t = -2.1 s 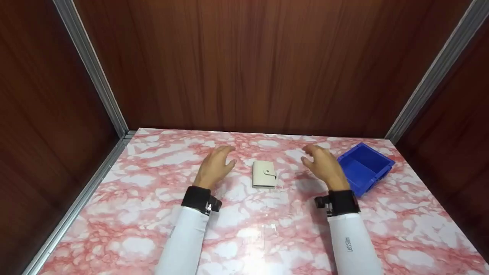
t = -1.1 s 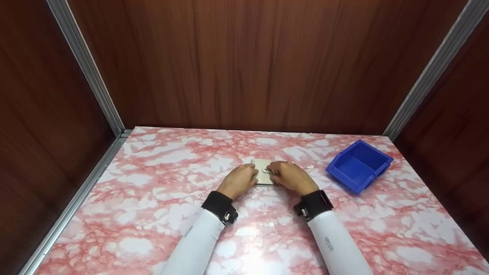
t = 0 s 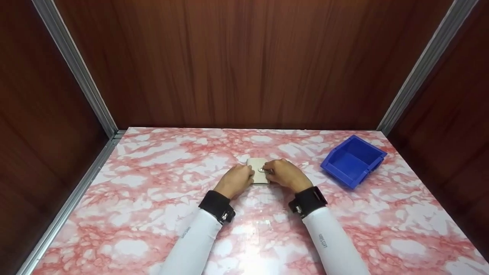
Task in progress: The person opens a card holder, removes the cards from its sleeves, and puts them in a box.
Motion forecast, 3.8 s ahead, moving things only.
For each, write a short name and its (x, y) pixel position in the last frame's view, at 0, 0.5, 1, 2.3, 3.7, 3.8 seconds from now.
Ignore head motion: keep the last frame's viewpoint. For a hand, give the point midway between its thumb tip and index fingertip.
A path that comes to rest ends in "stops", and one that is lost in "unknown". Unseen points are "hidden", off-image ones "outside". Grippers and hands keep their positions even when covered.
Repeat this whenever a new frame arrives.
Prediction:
cream card holder with clear sleeves: (259, 171) (261, 178) (264, 186) (263, 190) (266, 200) (266, 200)
left hand: (256, 177) (257, 185) (256, 193) (261, 189) (263, 198) (262, 197)
right hand: (269, 172) (272, 178) (275, 186) (277, 190) (280, 198) (280, 198)

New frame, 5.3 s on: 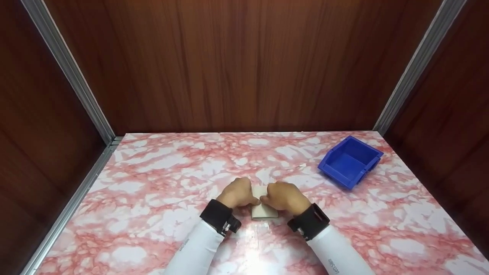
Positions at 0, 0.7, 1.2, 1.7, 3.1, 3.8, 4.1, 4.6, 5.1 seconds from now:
cream card holder with clear sleeves: (264, 203) (262, 203) (263, 202) (264, 202) (257, 200) (257, 199) (266, 205) (254, 204) (254, 204)
left hand: (258, 199) (256, 199) (257, 198) (257, 201) (279, 185) (279, 185) (266, 187) (231, 194) (230, 197)
right hand: (271, 196) (268, 198) (275, 198) (297, 199) (294, 201) stops

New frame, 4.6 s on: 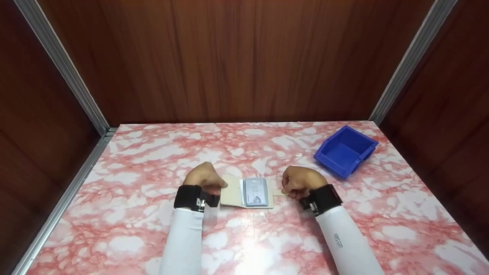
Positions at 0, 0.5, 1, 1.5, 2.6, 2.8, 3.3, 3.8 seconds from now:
left hand: (227, 184) (226, 187) (227, 188) (226, 187) (245, 187) stops
right hand: (288, 189) (288, 190) (290, 189) (279, 181) (263, 190) stops

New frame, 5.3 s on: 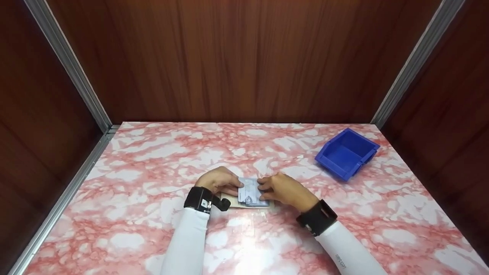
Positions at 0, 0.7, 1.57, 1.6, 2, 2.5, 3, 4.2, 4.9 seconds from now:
pale printed card: (248, 190) (241, 189) (234, 184) (234, 184) (245, 173) (258, 176) (274, 163) (345, 149) (334, 158)
left hand: (246, 182) (238, 180) (234, 175) (234, 175) (244, 166) (256, 169) (252, 167) (246, 170) (246, 169)
right hand: (262, 191) (262, 192) (262, 192) (262, 192) (267, 171) (268, 171) (286, 157) (354, 141) (343, 154)

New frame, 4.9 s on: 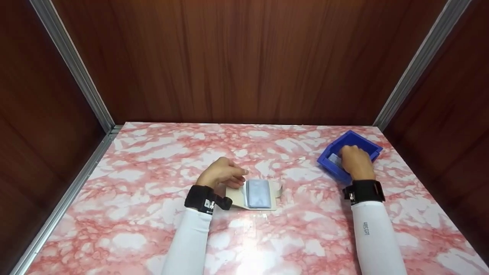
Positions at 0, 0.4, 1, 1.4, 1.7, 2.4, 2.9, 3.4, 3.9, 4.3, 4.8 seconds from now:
cream card holder with clear sleeves: (253, 195) (253, 195) (253, 195) (252, 195) (253, 195) (252, 195) (252, 195) (249, 195) (242, 197) (252, 196) (253, 196)
left hand: (248, 171) (248, 172) (250, 176) (249, 178) (248, 180) (249, 178) (247, 175) (236, 174) (232, 176) (246, 172) (251, 182)
right hand: (346, 156) (345, 161) (283, 173) (266, 191) (266, 191) (269, 178) (269, 172) (250, 185) (244, 198) (263, 184) (270, 194)

